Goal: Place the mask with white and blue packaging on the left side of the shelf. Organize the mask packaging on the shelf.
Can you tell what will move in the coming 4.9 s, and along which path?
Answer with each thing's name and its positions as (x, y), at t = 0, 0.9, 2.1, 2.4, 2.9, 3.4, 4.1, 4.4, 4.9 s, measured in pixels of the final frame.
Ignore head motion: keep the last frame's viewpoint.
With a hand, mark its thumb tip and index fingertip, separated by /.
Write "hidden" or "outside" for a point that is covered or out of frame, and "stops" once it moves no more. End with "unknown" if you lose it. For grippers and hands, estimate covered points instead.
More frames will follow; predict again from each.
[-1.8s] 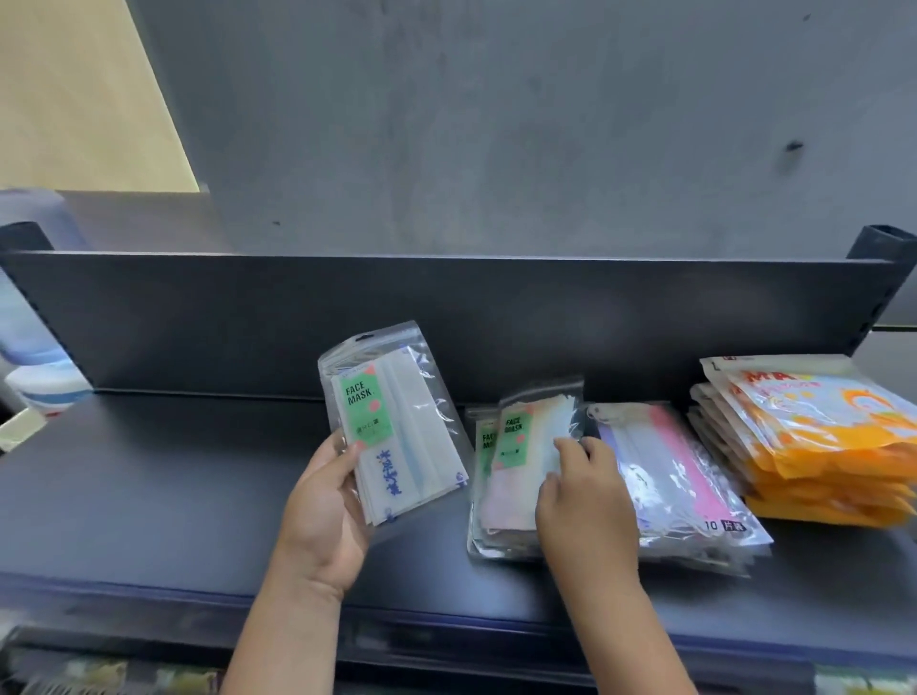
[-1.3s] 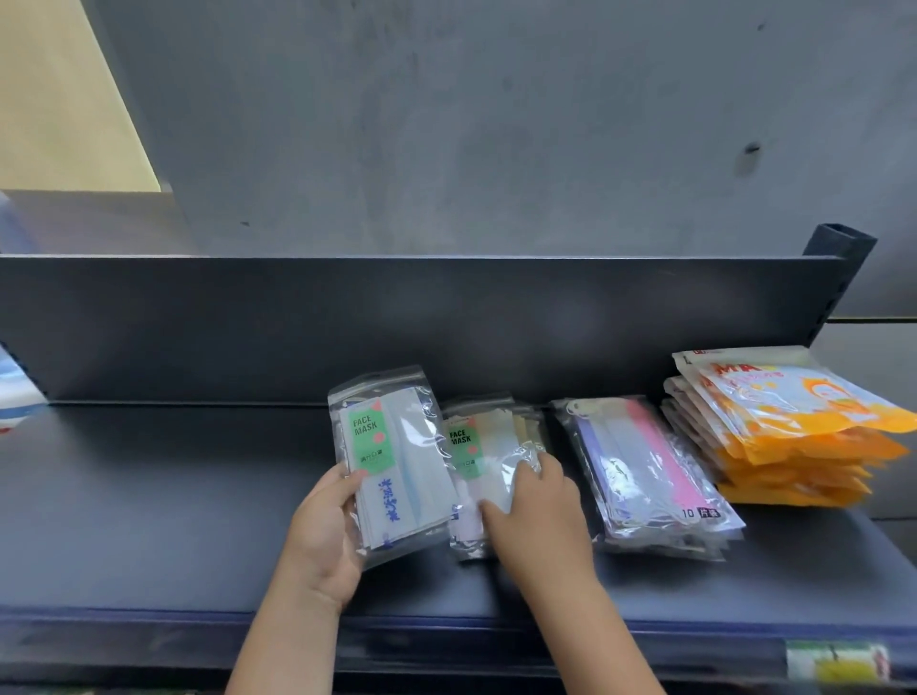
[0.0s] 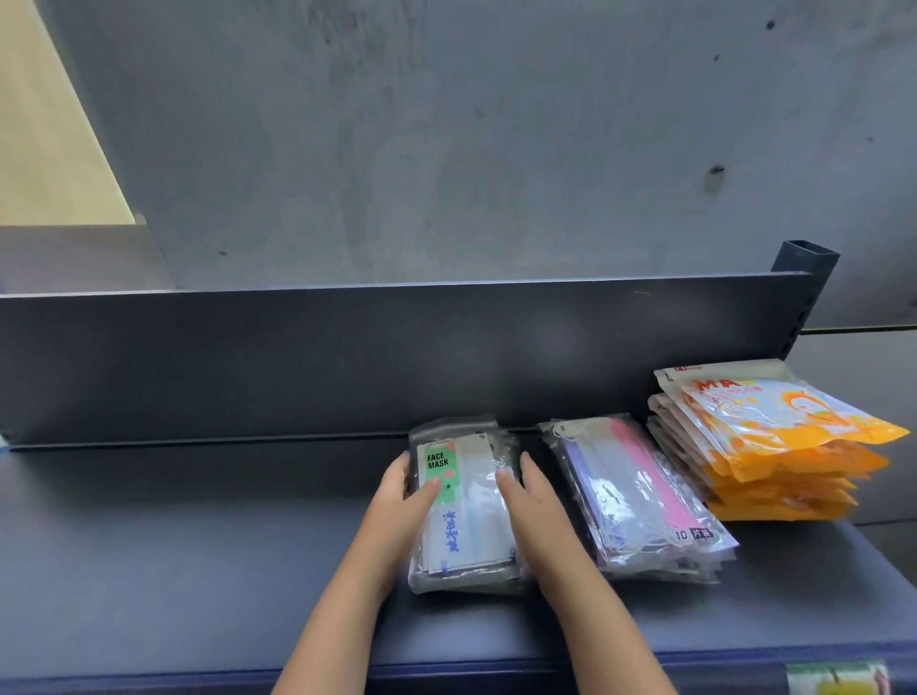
white and blue face mask pack: (464, 500) (458, 498) (453, 496) (449, 492) stops
stack of pink and purple mask packs: (635, 493) (635, 493) (635, 493) (635, 493) (635, 493) (635, 493) (635, 493) (649, 481) (606, 489)
left hand: (446, 479)/(435, 455) (476, 568)/(434, 454) (452, 555)/(388, 471) (423, 506)/(425, 486) (424, 505)/(393, 466) (443, 487)/(411, 436) (586, 484)/(550, 442) (605, 497)/(585, 468) (561, 483)/(531, 455)
right hand: (496, 466)/(523, 443) (453, 571)/(491, 464) (454, 595)/(492, 464) (468, 579)/(460, 495) (464, 511)/(477, 462) (478, 496)/(494, 448) (649, 478)/(655, 455) (658, 493)/(650, 474) (641, 484)/(638, 452)

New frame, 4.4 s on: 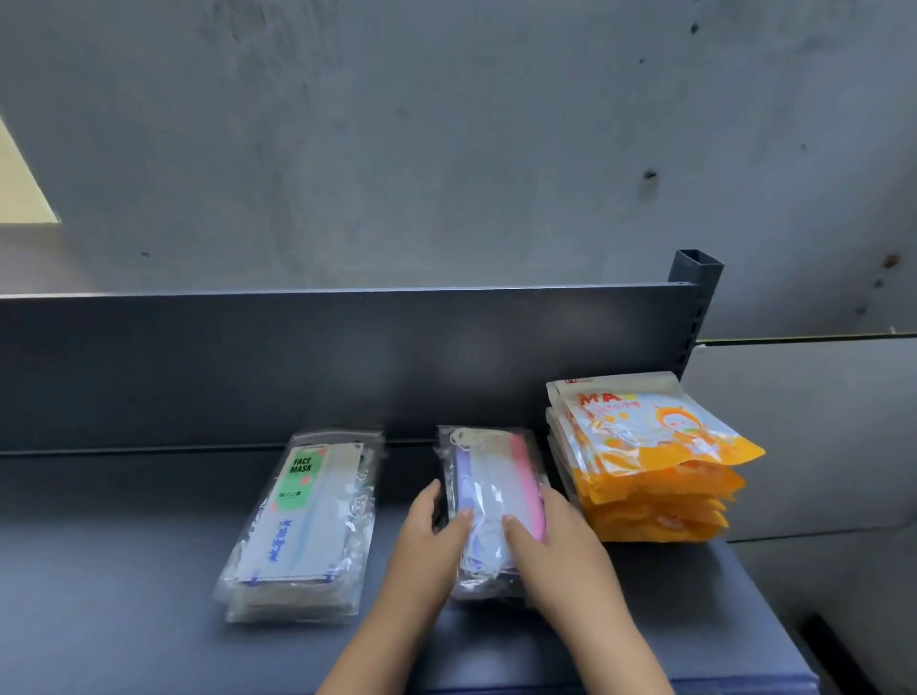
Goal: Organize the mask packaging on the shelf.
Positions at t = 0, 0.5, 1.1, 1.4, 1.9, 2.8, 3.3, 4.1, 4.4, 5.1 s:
stack of pink and purple mask packs: (493, 504) (465, 509) (455, 509) (455, 511) (451, 508) (420, 508) stops
stack of orange mask packs: (646, 454) (646, 454) (646, 454) (646, 454) (646, 454) (646, 454) (643, 453) (622, 460) (626, 460) (617, 467)
left hand: (466, 518)/(456, 485) (422, 502)/(406, 472) (427, 497)/(403, 468) (428, 509)/(402, 465) (427, 491)/(422, 462) (550, 437)/(511, 402) (581, 420)/(618, 434) (564, 428)/(586, 437) (595, 421)/(580, 428) (601, 445)/(571, 441)
right hand: (508, 515)/(514, 494) (499, 505)/(511, 470) (476, 499)/(486, 468) (492, 516)/(472, 491) (471, 513)/(496, 463) (636, 451)/(631, 405) (746, 413)/(693, 420) (715, 428)/(648, 434) (710, 415)/(643, 430) (694, 419)/(630, 436)

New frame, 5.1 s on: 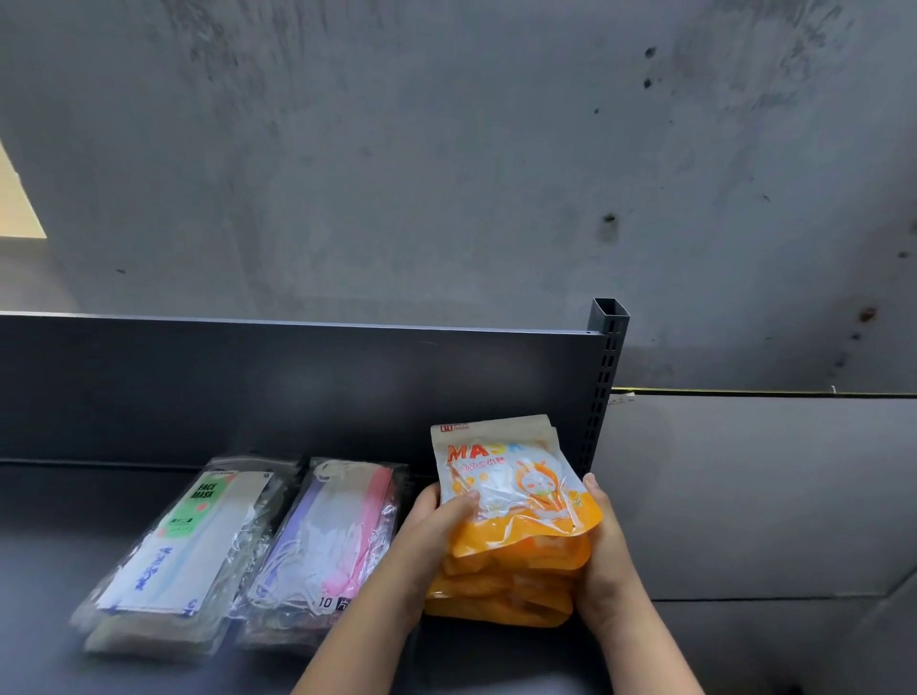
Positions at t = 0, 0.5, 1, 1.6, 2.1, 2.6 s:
stack of orange mask packs: (512, 516) (490, 514) (497, 517) stops
left hand: (481, 493)/(467, 486) (458, 493)/(447, 483) (449, 469)/(450, 464) (438, 463)/(447, 463) (449, 464)/(457, 478) (446, 463)/(457, 478)
right hand: (585, 472)/(527, 484) (556, 467)/(507, 484) (566, 469)/(517, 478) (570, 470)/(524, 473) (578, 473)/(520, 482) (580, 473)/(515, 487)

